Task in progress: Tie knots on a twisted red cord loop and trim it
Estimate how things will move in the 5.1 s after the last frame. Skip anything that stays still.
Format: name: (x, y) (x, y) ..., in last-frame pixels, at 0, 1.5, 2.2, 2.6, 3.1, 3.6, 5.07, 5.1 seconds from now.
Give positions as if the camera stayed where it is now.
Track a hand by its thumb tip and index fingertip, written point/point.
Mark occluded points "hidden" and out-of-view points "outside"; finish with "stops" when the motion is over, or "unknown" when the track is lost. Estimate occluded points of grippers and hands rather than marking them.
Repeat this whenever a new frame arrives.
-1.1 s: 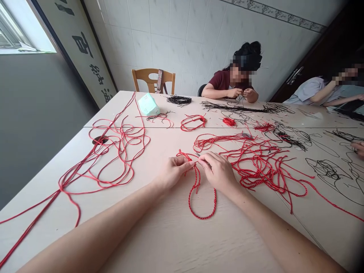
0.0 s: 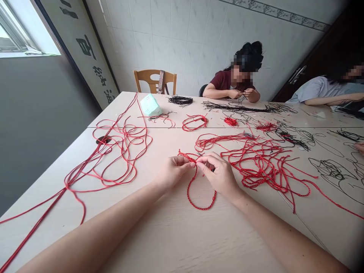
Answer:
twisted red cord loop: (195, 176) (199, 181) (202, 182) (202, 179) (198, 178) (197, 174) (194, 176) (194, 176)
left hand: (196, 163)/(195, 167) (199, 171)/(200, 172) (198, 171)/(199, 169) (198, 168)/(198, 171) (197, 166)/(194, 169) (196, 161)/(192, 164) (192, 159)/(191, 157) (192, 159)/(191, 156)
right hand: (200, 163)/(198, 165) (203, 169)/(199, 167) (204, 168)/(201, 168) (202, 165)/(202, 164) (200, 166)/(200, 166) (203, 162)/(205, 163) stops

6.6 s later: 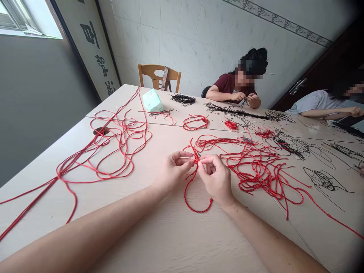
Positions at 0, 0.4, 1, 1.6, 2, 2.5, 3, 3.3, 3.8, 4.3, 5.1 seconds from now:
twisted red cord loop: (193, 175) (193, 175) (191, 178) (192, 178) (193, 178) (193, 178) (193, 178) (185, 176) (182, 174) (188, 177) (194, 176)
left hand: (196, 161)/(193, 157) (195, 163)/(191, 158) (195, 163)/(192, 159) (195, 163)/(193, 158) (197, 163)/(196, 162) (195, 164)/(194, 166) (198, 164)/(196, 164) (192, 158)/(190, 163) (187, 154)/(184, 157) (196, 161)/(193, 162) (195, 163)/(192, 171)

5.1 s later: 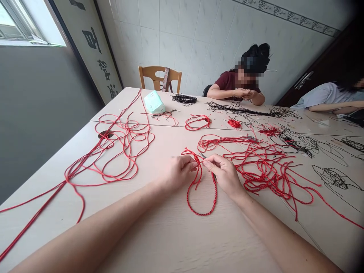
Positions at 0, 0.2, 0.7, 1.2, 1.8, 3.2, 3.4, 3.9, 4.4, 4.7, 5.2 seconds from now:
twisted red cord loop: (197, 177) (202, 182) (197, 176) (196, 174) (199, 173) (187, 163) (188, 164) (188, 164) (187, 168) (188, 167) (186, 166)
left hand: (197, 164)/(195, 172) (201, 168)/(198, 176) (197, 162)/(197, 168) (197, 163)/(198, 167) (193, 158)/(198, 161) (189, 150)/(188, 153) (190, 150)/(188, 154) (188, 151)/(187, 156) (190, 153)/(189, 156) (190, 155)/(189, 160) (186, 154)/(186, 158)
right hand: (205, 160)/(205, 167) (206, 160)/(206, 166) (202, 161)/(199, 163) (201, 160)/(199, 165) (202, 157)/(199, 161) (191, 150)/(190, 152) (192, 151)/(192, 154) (191, 151)/(191, 153) (192, 150)/(191, 153) (192, 152)/(192, 154) (192, 156)/(193, 157)

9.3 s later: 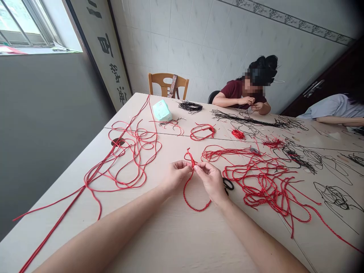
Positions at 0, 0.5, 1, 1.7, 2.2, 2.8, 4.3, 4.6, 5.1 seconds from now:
left hand: (195, 166)/(193, 168) (195, 167)/(194, 171) (193, 168)/(195, 167) (189, 168)/(189, 169) (193, 168)/(193, 168) (191, 169)/(190, 171) (192, 170)/(190, 174) (191, 170)/(190, 173) (190, 173)/(189, 175)

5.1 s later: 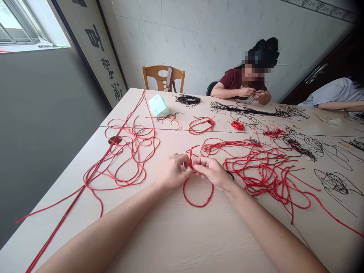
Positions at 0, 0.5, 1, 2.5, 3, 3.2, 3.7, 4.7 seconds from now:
left hand: (189, 168)/(188, 170) (190, 166)/(190, 169) (193, 160)/(193, 163) (192, 158)/(193, 164) (194, 161)/(192, 164) (194, 161)/(191, 165) (193, 158)/(195, 162) (195, 161)/(195, 163)
right hand: (194, 166)/(194, 169) (196, 161)/(196, 164) (199, 157)/(199, 161) (200, 158)/(197, 161) (196, 163)/(196, 164) (197, 164)/(198, 168) (200, 159)/(200, 164) (201, 159)/(200, 163)

